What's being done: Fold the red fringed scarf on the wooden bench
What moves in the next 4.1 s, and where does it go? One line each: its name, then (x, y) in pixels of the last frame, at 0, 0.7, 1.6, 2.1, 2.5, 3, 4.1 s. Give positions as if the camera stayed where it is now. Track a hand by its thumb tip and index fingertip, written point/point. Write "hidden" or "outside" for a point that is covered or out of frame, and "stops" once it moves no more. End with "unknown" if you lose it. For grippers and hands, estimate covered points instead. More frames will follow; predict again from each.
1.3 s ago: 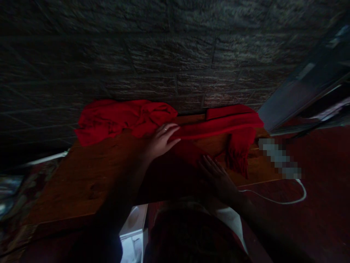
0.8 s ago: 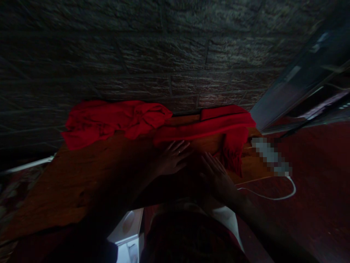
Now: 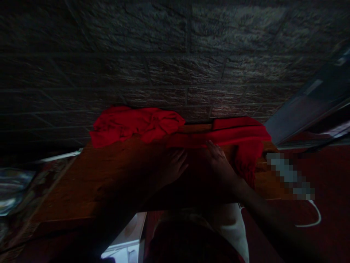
red fringed scarf: (203, 140) (206, 141) (209, 139) (210, 140) (212, 140) (200, 141) (208, 139)
left hand: (187, 164)/(187, 154) (184, 161)/(180, 151) (183, 158)/(179, 152) (175, 141)/(177, 137) (177, 139)/(178, 132) (179, 147)/(177, 137) (186, 144)/(186, 135)
right hand: (209, 160)/(200, 148) (175, 145)/(170, 141) (196, 145)/(185, 137) (194, 146)/(185, 139) (193, 146)/(185, 138) (206, 144)/(197, 136) (191, 176)/(192, 159)

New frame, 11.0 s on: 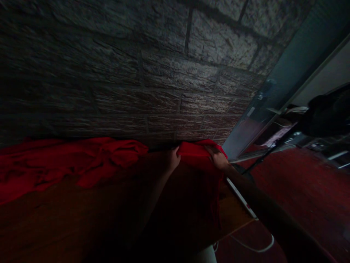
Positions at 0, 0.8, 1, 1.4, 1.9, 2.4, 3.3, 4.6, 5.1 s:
red fringed scarf: (195, 156) (197, 154) (197, 152) (198, 153) (197, 153) (201, 139) (199, 150) (198, 146) (201, 145)
right hand: (210, 156)/(205, 144) (212, 148)/(209, 141) (214, 146)/(212, 141) (212, 147)/(208, 140) (212, 151)/(207, 142) (229, 133)/(227, 125) (229, 156)/(228, 147) (217, 147)/(212, 134) (224, 144)/(225, 133)

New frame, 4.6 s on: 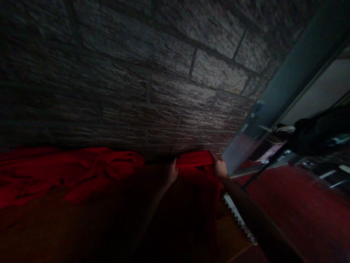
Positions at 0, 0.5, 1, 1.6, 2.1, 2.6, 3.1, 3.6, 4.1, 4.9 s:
red fringed scarf: (195, 160) (199, 159) (199, 163) (197, 160) (195, 161) (195, 162) (197, 168) (200, 171) (195, 171) (192, 171)
right hand: (215, 162)/(210, 148) (221, 159)/(222, 149) (219, 161)/(218, 153) (219, 158)/(218, 151) (218, 161)/(216, 156) (220, 164)/(217, 163) (211, 180)/(213, 179) (222, 182)/(222, 178) (217, 185)/(218, 180) (205, 187)/(202, 176)

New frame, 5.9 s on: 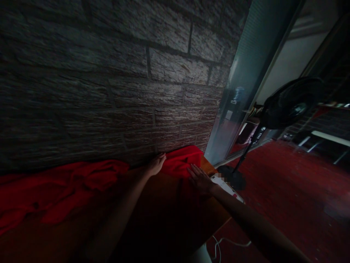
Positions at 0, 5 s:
red fringed scarf: (178, 166) (122, 211)
left hand: (164, 157)/(167, 156) (55, 243)/(53, 242)
right hand: (190, 178)/(187, 168) (149, 236)/(146, 222)

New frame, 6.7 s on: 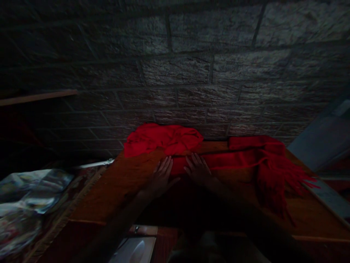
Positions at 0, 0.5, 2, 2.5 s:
red fringed scarf: (213, 161) (217, 160) (220, 159) (223, 153)
left hand: (179, 179)/(174, 161) (176, 178)/(179, 166) (221, 154)/(216, 156) (222, 146)/(221, 148)
right hand: (185, 169)/(187, 157) (193, 168)/(193, 156) (252, 158)/(246, 151) (258, 158)/(248, 149)

